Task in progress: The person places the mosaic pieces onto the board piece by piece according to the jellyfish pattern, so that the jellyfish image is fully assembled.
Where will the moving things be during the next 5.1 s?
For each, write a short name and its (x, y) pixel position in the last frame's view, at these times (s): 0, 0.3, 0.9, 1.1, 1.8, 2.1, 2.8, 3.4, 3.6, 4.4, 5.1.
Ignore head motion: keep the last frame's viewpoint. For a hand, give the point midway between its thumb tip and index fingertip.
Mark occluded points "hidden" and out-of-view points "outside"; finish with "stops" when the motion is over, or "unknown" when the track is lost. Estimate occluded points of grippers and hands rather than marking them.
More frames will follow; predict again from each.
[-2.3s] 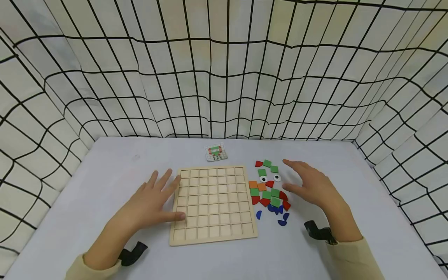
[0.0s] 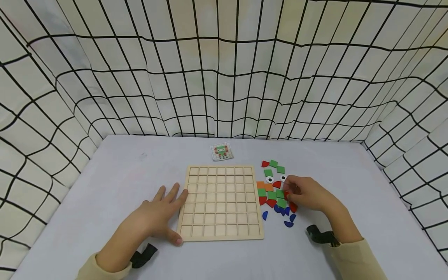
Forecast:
red quarter-circle mosaic piece: (286, 194) (284, 193) (270, 175) (262, 162) (248, 168) (246, 171) (245, 177) (242, 180) stops
right hand: (276, 194) (274, 191) (261, 173) (254, 161) (242, 167) (239, 169) (237, 176) (235, 179) stops

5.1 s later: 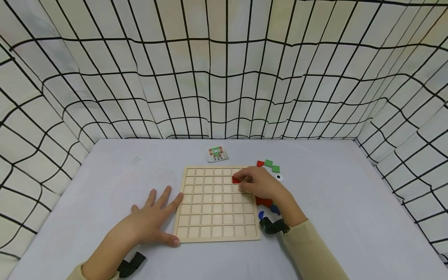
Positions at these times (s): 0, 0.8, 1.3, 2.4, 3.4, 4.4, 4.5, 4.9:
green square mosaic piece: (276, 169) (276, 169) (276, 169) (276, 169) (273, 170) (271, 169) (269, 169) (264, 168)
right hand: (228, 181) (237, 171) (255, 162) (267, 162) (264, 169) (262, 168) (261, 168) (255, 166)

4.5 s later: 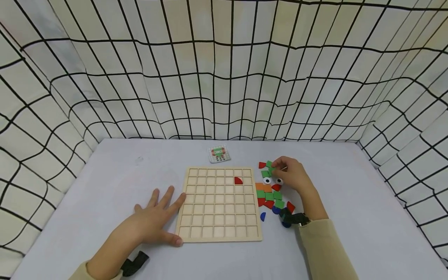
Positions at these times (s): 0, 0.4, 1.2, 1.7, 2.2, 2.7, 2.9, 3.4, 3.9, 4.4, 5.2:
green square mosaic piece: (272, 170) (267, 170) (248, 173) (231, 175) (228, 179) stops
right hand: (263, 169) (258, 167) (242, 170) (224, 173) (221, 178) (221, 178) (221, 178) (226, 171) (238, 164) (253, 157) (263, 157)

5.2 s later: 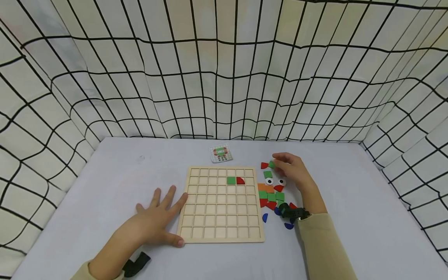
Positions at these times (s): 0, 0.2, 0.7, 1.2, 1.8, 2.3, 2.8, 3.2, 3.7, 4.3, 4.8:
green square mosaic piece: (272, 164) (272, 164) (271, 167) (272, 168) (272, 169) (272, 168) (267, 164) (262, 163) (255, 166) (250, 168) (243, 171)
right hand: (265, 158) (263, 159) (262, 165) (262, 166) (262, 167) (262, 167) (257, 161) (254, 159) (247, 162) (242, 163) (234, 166)

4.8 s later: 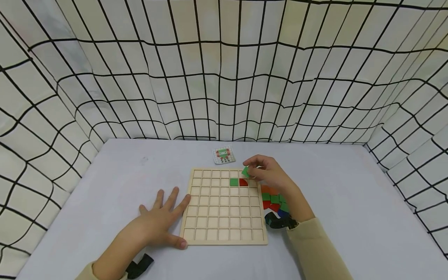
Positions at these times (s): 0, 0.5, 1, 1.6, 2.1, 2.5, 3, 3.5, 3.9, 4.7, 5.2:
green square mosaic piece: (246, 172) (234, 176) (227, 179) (225, 182) stops
right hand: (237, 167) (225, 171) (218, 175) (216, 178) (214, 179) (213, 179) (224, 171) (246, 160) (257, 159) (261, 166) (261, 169)

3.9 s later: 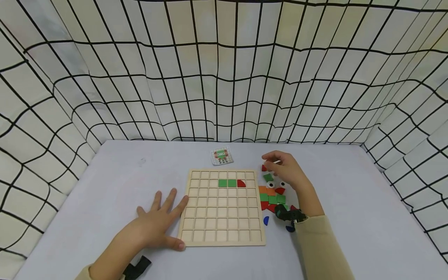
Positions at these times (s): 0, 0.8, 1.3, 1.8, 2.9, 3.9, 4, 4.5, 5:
right hand: (254, 160) (259, 166) (259, 170) (257, 173) (255, 176) (254, 178) (254, 179) (254, 176) (254, 173)

